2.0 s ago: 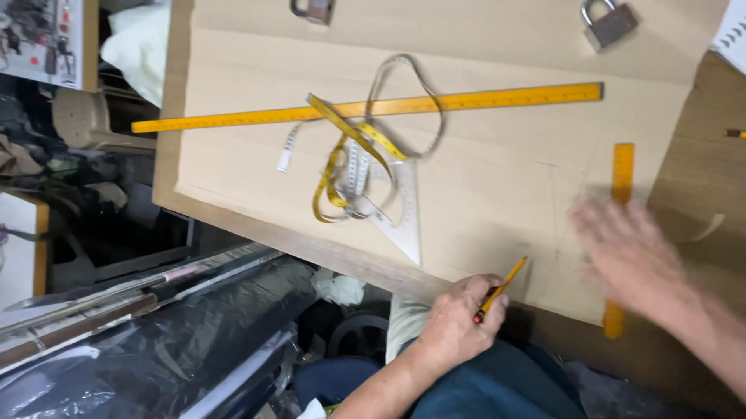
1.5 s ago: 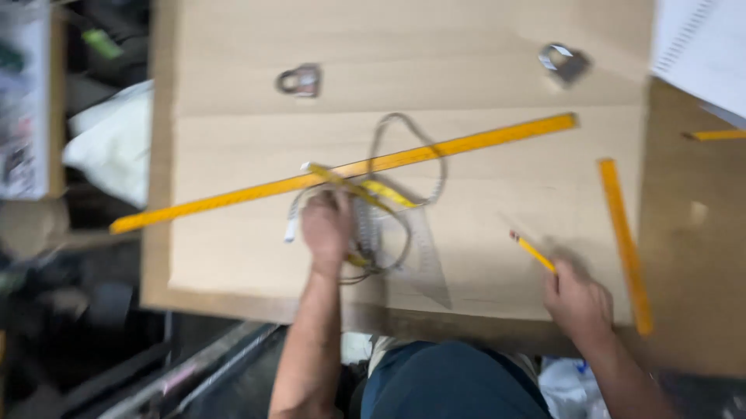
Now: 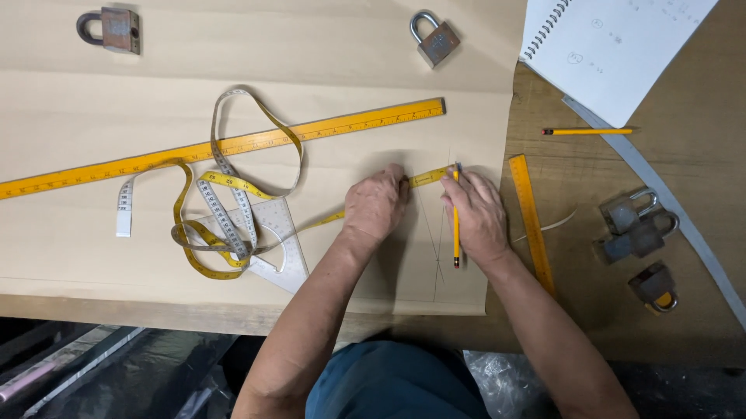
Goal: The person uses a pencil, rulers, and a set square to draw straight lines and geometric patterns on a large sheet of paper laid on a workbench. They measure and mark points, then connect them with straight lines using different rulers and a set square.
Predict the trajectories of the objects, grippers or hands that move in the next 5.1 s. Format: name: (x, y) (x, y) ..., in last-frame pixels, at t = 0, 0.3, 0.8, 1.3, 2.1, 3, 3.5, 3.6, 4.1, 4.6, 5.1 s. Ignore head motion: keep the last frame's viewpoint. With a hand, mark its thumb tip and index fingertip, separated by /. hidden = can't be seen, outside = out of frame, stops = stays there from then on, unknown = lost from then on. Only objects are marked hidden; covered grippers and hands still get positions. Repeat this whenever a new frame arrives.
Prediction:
short orange ruler: (532, 225) (532, 225) (532, 225) (532, 225) (532, 225) (532, 225) (532, 225) (532, 225) (533, 218) (545, 241) (516, 239)
yellow pencil: (456, 219) (504, 213) (505, 215) (499, 210) (512, 296) (519, 291) (520, 287) (545, 283) (546, 246) (544, 248) (539, 236)
left hand: (405, 186)/(397, 186) (404, 185)/(395, 188) (405, 187)/(398, 189) (405, 185)/(395, 188) (422, 261)/(411, 265) (424, 259)/(415, 265) (427, 260)/(416, 265) (428, 260)/(416, 265) (316, 254)/(299, 235) (364, 294)/(360, 268) (367, 309)/(366, 285)
right hand: (443, 196)/(441, 175) (485, 190)/(475, 175) (476, 194)/(473, 183) (475, 188)/(469, 179) (486, 273)/(479, 259) (493, 266)/(488, 255) (493, 262)/(486, 255) (508, 259)/(499, 256) (536, 259)/(555, 251) (534, 258)/(552, 258) (509, 254)/(517, 253)

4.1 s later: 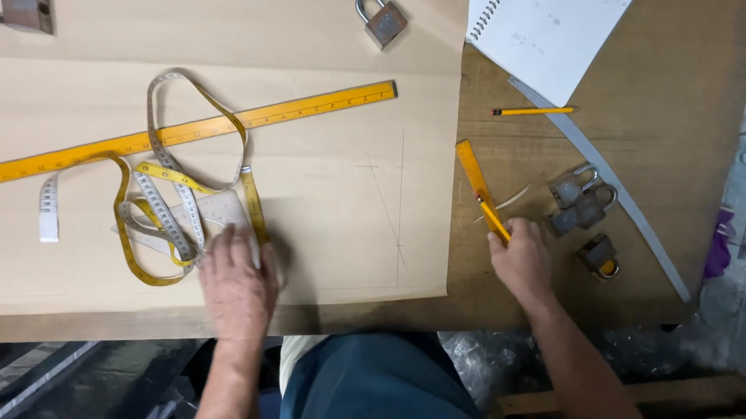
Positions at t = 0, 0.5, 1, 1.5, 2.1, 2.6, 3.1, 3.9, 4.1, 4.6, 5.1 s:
short orange ruler: (485, 198) (495, 220) (466, 220) (430, 205) (441, 197) stops
yellow pencil: (498, 225) (496, 226) (488, 213) (348, 282) (391, 311) (390, 297) (395, 292) (398, 281) (399, 269) (400, 216) (425, 220)
left hand: (267, 245)/(247, 226) (320, 283)/(314, 257) (323, 297)/(321, 274) (360, 284)/(358, 273) (401, 313)/(397, 303) (396, 304)/(394, 287) (401, 299)/(400, 282) (403, 290)/(403, 271) (403, 280)/(402, 261) (407, 226)/(406, 204) (434, 242)/(427, 237)
right hand: (489, 237)/(506, 229) (486, 236)/(503, 235) (461, 233)/(469, 231) (416, 258)/(402, 222) (446, 243)/(439, 169) (446, 243)/(437, 169) (446, 245)/(433, 171) (448, 244)/(433, 171) (447, 246)/(433, 172) (447, 242)/(433, 173) (450, 241)/(433, 171)

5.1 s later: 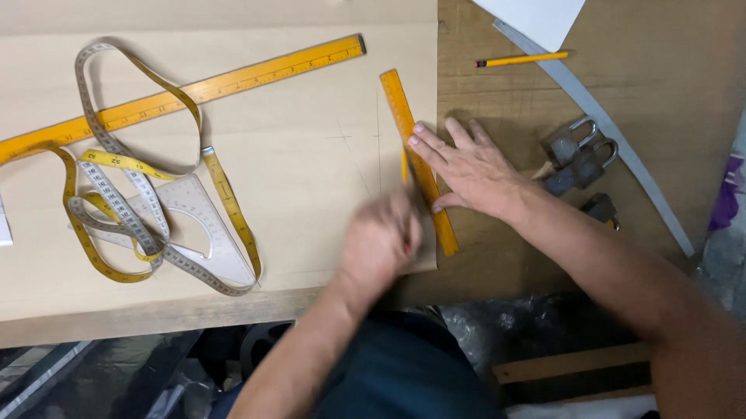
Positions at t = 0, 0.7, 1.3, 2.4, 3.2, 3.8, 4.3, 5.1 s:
short orange ruler: (420, 163) (426, 165) (425, 172) (397, 223) (388, 212) (384, 217) (382, 223) (375, 244)
yellow pencil: (406, 192) (338, 316) (392, 251) (453, 304) (394, 319) (396, 317) (396, 316) (423, 283)
left hand: (417, 215)/(409, 210) (344, 330)/(348, 301) (266, 349)/(272, 320) (392, 287)/(393, 247) (387, 288)/(389, 223) stops
right hand: (437, 212)/(413, 137) (429, 197)/(425, 138) (398, 280)/(399, 281) (440, 302)/(414, 287) (386, 296)/(389, 278) (387, 297)/(390, 278) (386, 298)/(390, 279) (414, 264)/(402, 245)

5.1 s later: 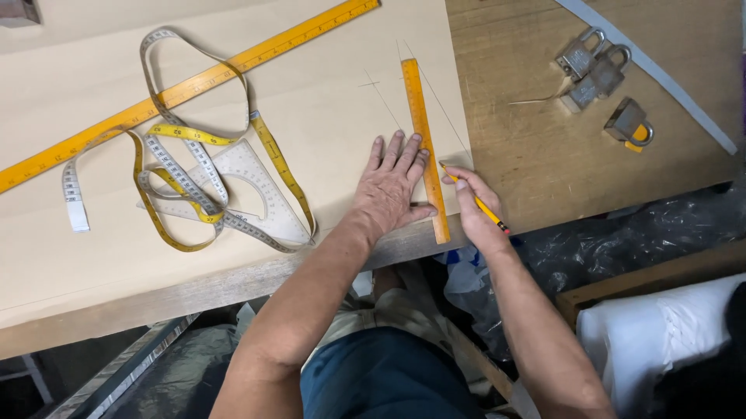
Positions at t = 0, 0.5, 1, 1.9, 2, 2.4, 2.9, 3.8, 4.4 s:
short orange ruler: (427, 150) (424, 149) (424, 146) (493, 105) (491, 118) stops
yellow pencil: (476, 199) (487, 241) (443, 214) (517, 148) (492, 148) (316, 217) (324, 185) (340, 124) (349, 117)
yellow and white tape measure: (189, 149) (189, 149) (189, 149) (185, 149) (185, 151) (158, 122) (115, 81) (109, 93) (113, 98)
left hand: (437, 215)/(427, 153) (436, 213)/(426, 153) (377, 205)/(366, 157) (233, 208)/(235, 202) (229, 203)/(227, 200) (178, 153)/(174, 143) (140, 150)/(171, 113) (272, 122)/(276, 126) (280, 106)/(280, 116)
right hand: (463, 182)/(448, 168) (475, 232)/(467, 214) (432, 216)/(450, 210) (512, 158)/(519, 161) (488, 155)/(495, 148) (331, 214)/(321, 194) (231, 217)/(232, 205) (360, 135)/(355, 103) (362, 128)/(365, 98)

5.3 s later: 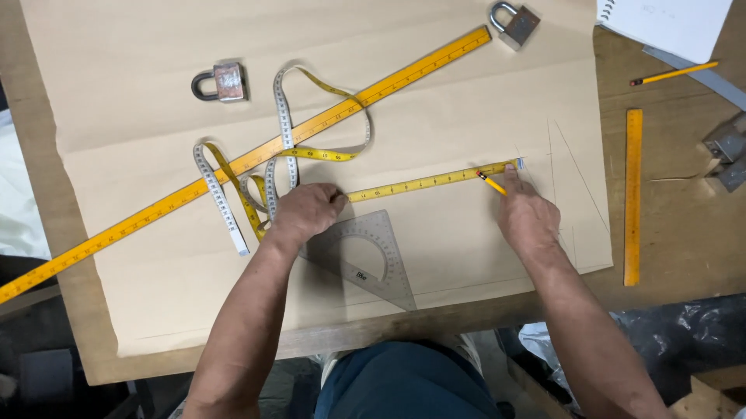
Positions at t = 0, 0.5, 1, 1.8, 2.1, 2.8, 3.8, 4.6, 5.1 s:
yellow pencil: (495, 185) (412, 270) (429, 260) (449, 225) (450, 222) (372, 300) (445, 256) (436, 255) (438, 256)
yellow and white tape measure: (291, 163) (292, 167) (291, 165) (294, 164) (292, 164) (249, 138) (220, 168) stops
clear plastic set square: (367, 256) (367, 256) (367, 256) (367, 256) (367, 256) (332, 262) (395, 247) (389, 255) (390, 256)
left hand: (347, 196)/(337, 204) (338, 195)/(336, 202) (329, 201)/(333, 203) (330, 201)/(335, 202) (332, 200)/(335, 204) (203, 183)/(179, 161) (429, 313)/(408, 277) (414, 329)/(396, 295) (415, 328)/(394, 294)
right hand: (509, 199)/(511, 168) (426, 270)/(420, 256) (423, 257)/(410, 252) (437, 218)/(424, 202) (432, 213)/(422, 207) (357, 304)/(352, 276) (432, 264)/(425, 237) (426, 271)/(416, 241) (425, 277)/(417, 241)

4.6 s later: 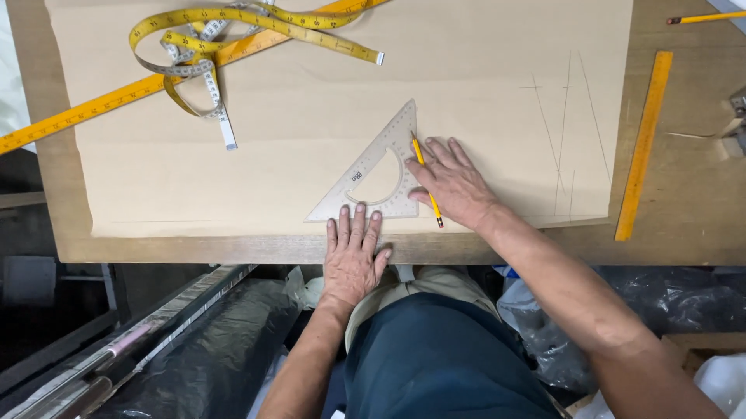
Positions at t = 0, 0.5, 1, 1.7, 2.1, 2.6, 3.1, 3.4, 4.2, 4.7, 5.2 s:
yellow pencil: (427, 179) (428, 181) (429, 180) (430, 180) (429, 183) (428, 182) (427, 182) (427, 183) (432, 177) (436, 152) (484, 224)
left hand: (392, 251)/(379, 213) (393, 251)/(377, 213) (393, 251)/(379, 213) (393, 252)/(377, 214) (389, 252)/(372, 214) (389, 250)/(371, 213) (392, 251)/(375, 214) (394, 252)/(377, 215) (408, 195)/(402, 153) stops
right hand: (413, 196)/(408, 161) (412, 202)/(409, 162) (413, 203)/(410, 162) (414, 203)/(409, 161) (411, 207)/(411, 163) (411, 206)/(410, 161) (409, 204)/(408, 163) (411, 207)/(409, 162) (411, 196)/(409, 152) (425, 145)/(421, 130) (466, 222)/(458, 197)

